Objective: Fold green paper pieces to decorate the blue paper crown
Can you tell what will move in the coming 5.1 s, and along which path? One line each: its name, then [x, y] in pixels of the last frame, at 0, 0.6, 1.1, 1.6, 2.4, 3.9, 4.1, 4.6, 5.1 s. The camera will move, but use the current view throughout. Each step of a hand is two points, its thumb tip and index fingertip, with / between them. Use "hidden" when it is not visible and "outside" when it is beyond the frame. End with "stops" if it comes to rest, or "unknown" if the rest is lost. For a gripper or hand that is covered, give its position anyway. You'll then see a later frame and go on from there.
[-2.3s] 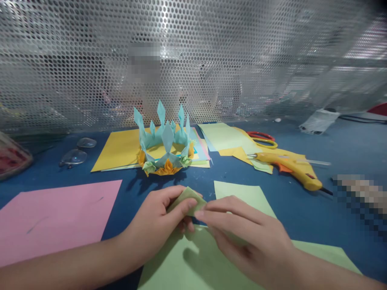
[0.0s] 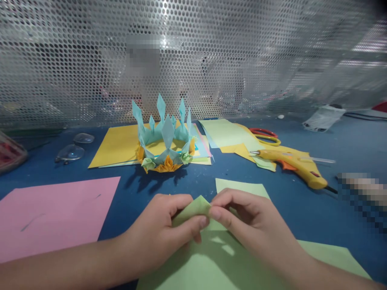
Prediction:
small folded green paper: [195, 209] [206, 217] [206, 215] [209, 224] [207, 198] [205, 200] [205, 201] [203, 202] [204, 204]
left hand: [207, 217]/[196, 237] [203, 205]/[202, 216] [198, 200]/[191, 208] [198, 208]/[194, 216] [203, 216]/[193, 215] [209, 216]/[206, 220] [208, 207]/[205, 220] [204, 204]/[206, 215] [208, 206]/[206, 211]
right hand: [207, 209]/[211, 221] [211, 205]/[220, 221] [208, 203]/[218, 217] [210, 209]/[213, 218] [210, 202]/[211, 214] [214, 200]/[223, 181] [216, 199]/[226, 189] [221, 195]/[225, 202] [226, 212]/[217, 231]

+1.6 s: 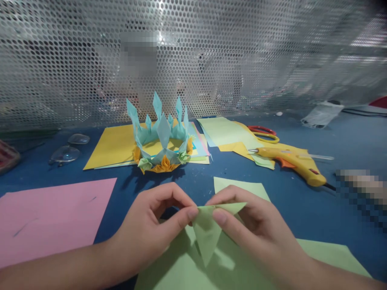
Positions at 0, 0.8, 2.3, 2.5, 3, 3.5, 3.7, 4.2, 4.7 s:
small folded green paper: [207, 226] [204, 199] [203, 201] [203, 202] [201, 203] [202, 206] [200, 209] [199, 216] [195, 227]
left hand: [196, 209]/[192, 217] [201, 217]/[190, 217] [207, 217]/[204, 221] [206, 208]/[203, 221] [202, 205]/[204, 216] [206, 208]/[204, 212] [210, 212]/[199, 219] [210, 217]/[195, 223] [209, 219]/[191, 229]
right hand: [208, 210]/[211, 219] [208, 203]/[209, 215] [212, 200]/[221, 181] [214, 200]/[224, 190] [219, 196]/[223, 203] [224, 213]/[215, 234] [229, 245]/[204, 249] [233, 269]/[200, 257] [232, 281]/[193, 266]

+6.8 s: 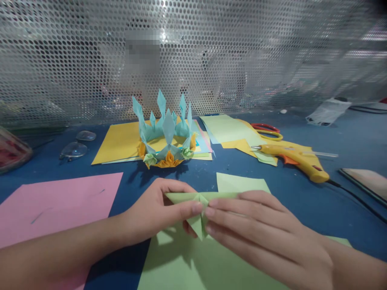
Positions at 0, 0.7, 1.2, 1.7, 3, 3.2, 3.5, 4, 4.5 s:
small folded green paper: [201, 211] [200, 221] [204, 215] [206, 217] [206, 203] [206, 203] [206, 204] [202, 215] [193, 190]
left hand: [211, 212]/[203, 215] [202, 217]/[199, 219] [200, 211]/[197, 224] [201, 217]/[209, 216] [209, 217]/[203, 218] [207, 218]/[200, 222] [204, 214]/[201, 222] [204, 220]/[200, 229] [203, 193]/[201, 194]
right hand: [243, 241]/[205, 234] [228, 232]/[203, 226] [201, 226]/[204, 205] [202, 231]/[210, 225] [204, 205]/[221, 214] [203, 210]/[222, 218] [204, 209]/[219, 213] [208, 211]/[210, 225] [203, 212]/[209, 219]

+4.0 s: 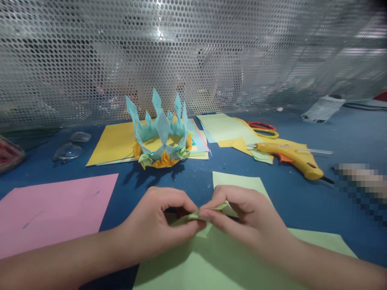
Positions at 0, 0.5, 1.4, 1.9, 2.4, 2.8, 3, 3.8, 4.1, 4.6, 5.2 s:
small folded green paper: [197, 215] [188, 190] [195, 191] [195, 192] [194, 196] [190, 200] [192, 201] [190, 205] [193, 199] stops
left hand: [199, 220]/[195, 229] [198, 193]/[196, 194] [197, 198]/[196, 197] [196, 200]/[193, 202] [194, 206]/[196, 207] [195, 212]/[189, 217] [190, 211]/[191, 218] [206, 235]/[194, 222] [200, 206]/[197, 217] [199, 205]/[192, 218] [199, 207]/[191, 216]
right hand: [203, 211]/[205, 225] [198, 212]/[204, 219] [210, 193]/[204, 191] [212, 192]/[206, 186] [214, 196]/[203, 196] [202, 207]/[205, 212] [195, 206]/[206, 206] [205, 206]/[209, 221] [205, 205]/[211, 219] [201, 206]/[213, 217] [205, 210]/[223, 225]

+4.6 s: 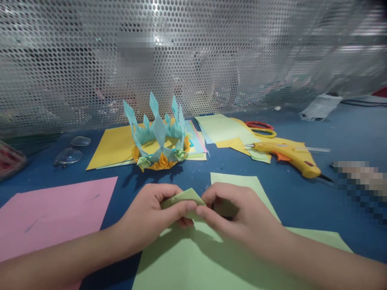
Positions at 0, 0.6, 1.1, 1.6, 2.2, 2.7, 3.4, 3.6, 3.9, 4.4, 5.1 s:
small folded green paper: [189, 199] [188, 200] [189, 201] [195, 202] [194, 206] [197, 203] [192, 208] [191, 213] [186, 214] [188, 218] [195, 209]
left hand: [196, 206]/[189, 219] [196, 208]/[189, 217] [200, 215]/[195, 218] [198, 202]/[190, 217] [195, 193]/[188, 198] [199, 220]/[199, 202] [198, 202]/[191, 220] [196, 205]/[192, 222] [190, 200]/[186, 222] [198, 200]/[185, 227] [193, 197]/[188, 226]
right hand: [199, 207]/[210, 218] [203, 210]/[220, 225] [207, 208]/[227, 224] [207, 211]/[225, 221] [201, 216]/[193, 203] [202, 213]/[198, 192] [216, 200]/[198, 208] [219, 205]/[200, 221] [214, 209]/[198, 223] [210, 220]/[195, 224] [197, 224]/[200, 210]

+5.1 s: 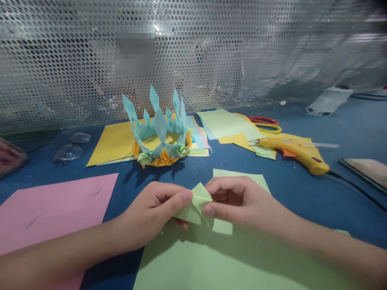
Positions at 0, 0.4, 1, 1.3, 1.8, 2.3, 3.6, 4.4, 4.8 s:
left hand: [195, 194]/[191, 224] [196, 194]/[194, 202] [198, 208]/[188, 210] [201, 211]/[194, 206] [196, 205]/[192, 207] [199, 201]/[181, 204] [194, 188]/[193, 192] [202, 214]/[187, 207] [203, 213]/[196, 202]
right hand: [200, 222]/[202, 208] [200, 207]/[207, 205] [203, 202]/[206, 209] [204, 199]/[207, 212] [204, 200]/[209, 217] [200, 207]/[203, 215] [218, 216]/[189, 207] [209, 198]/[207, 205] [211, 197]/[204, 202]

